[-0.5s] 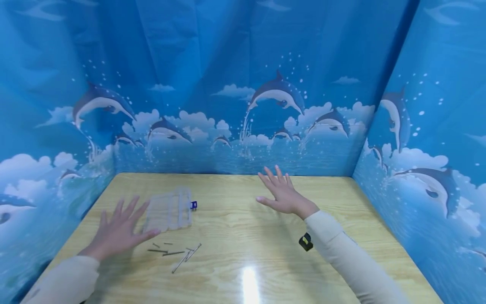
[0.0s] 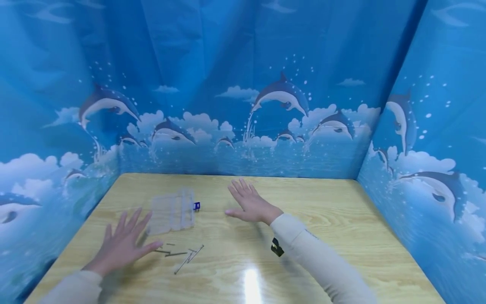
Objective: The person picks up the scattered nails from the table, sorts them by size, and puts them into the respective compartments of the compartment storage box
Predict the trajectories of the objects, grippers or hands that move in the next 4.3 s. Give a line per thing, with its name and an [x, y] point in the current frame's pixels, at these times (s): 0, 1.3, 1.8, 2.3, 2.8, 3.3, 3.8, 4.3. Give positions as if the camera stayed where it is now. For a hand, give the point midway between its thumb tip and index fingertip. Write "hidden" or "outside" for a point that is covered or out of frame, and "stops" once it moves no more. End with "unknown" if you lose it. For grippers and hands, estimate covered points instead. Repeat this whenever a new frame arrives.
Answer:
left hand: [154, 227] [150, 250] stops
right hand: [226, 198] [188, 208] [186, 209] unknown

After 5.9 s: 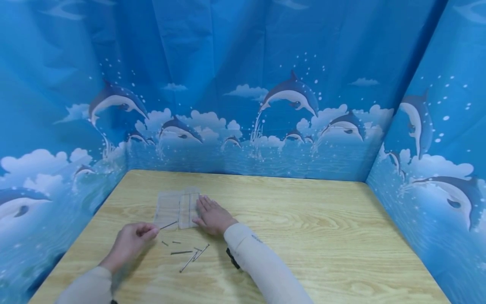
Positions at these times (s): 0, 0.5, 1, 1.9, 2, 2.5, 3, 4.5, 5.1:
long dark nail: [168, 225] [173, 207] [177, 202] [185, 205] stops
left hand: [156, 229] [162, 211] [169, 205] [180, 207] [180, 208] [181, 208] [181, 207] [168, 255] [171, 259]

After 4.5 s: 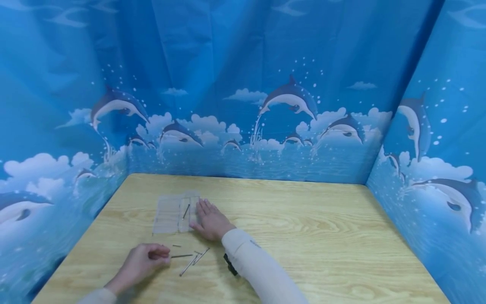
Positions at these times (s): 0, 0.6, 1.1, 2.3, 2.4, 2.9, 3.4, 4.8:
long dark nail: [181, 256] [182, 256] [182, 257] [178, 249] [178, 246] [173, 221] [175, 200] [182, 209]
left hand: [168, 258] [171, 262] [171, 261] [165, 251] [164, 249] [162, 227] [166, 205] [180, 213]

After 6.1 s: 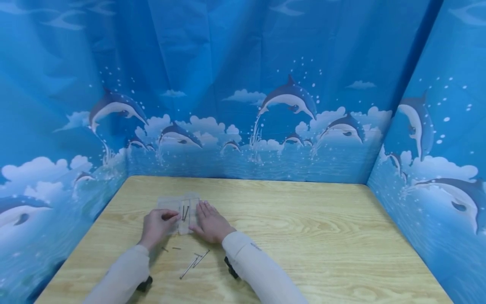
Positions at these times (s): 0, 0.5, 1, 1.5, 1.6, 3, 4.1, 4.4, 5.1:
long silver nail: [188, 269] [188, 269] [188, 269] [188, 269] [188, 269] [189, 269] [183, 256] [179, 243] [175, 209]
left hand: [178, 216] [174, 234] [179, 258] [182, 276] [182, 276] [180, 279] [172, 266] [168, 252] [167, 215]

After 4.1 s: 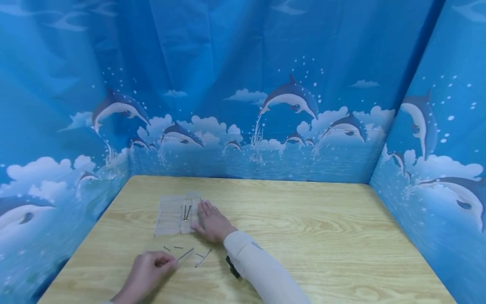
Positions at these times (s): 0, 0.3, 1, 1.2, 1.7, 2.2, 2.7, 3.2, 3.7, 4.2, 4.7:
long silver nail: [185, 255] [181, 243] [177, 208] [178, 205] [182, 203] [185, 210] stops
left hand: [174, 264] [170, 251] [168, 215] [170, 210] [177, 209] [180, 214] [181, 215] [181, 215] [179, 214] [179, 223] [184, 245]

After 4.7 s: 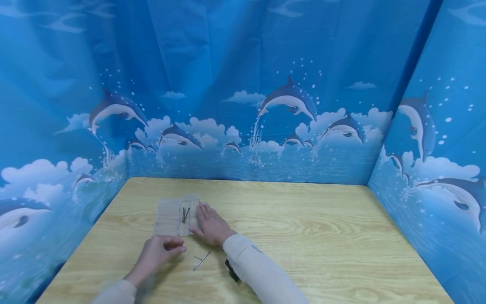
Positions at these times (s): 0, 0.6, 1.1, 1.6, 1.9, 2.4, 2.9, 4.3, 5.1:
long silver nail: [202, 261] [202, 261] [202, 261] [203, 260] [205, 263] [204, 265] [204, 264] [195, 259] [175, 222]
left hand: [183, 247] [189, 268] [193, 272] [194, 271] [194, 270] [192, 270] [192, 270] [185, 260] [165, 226]

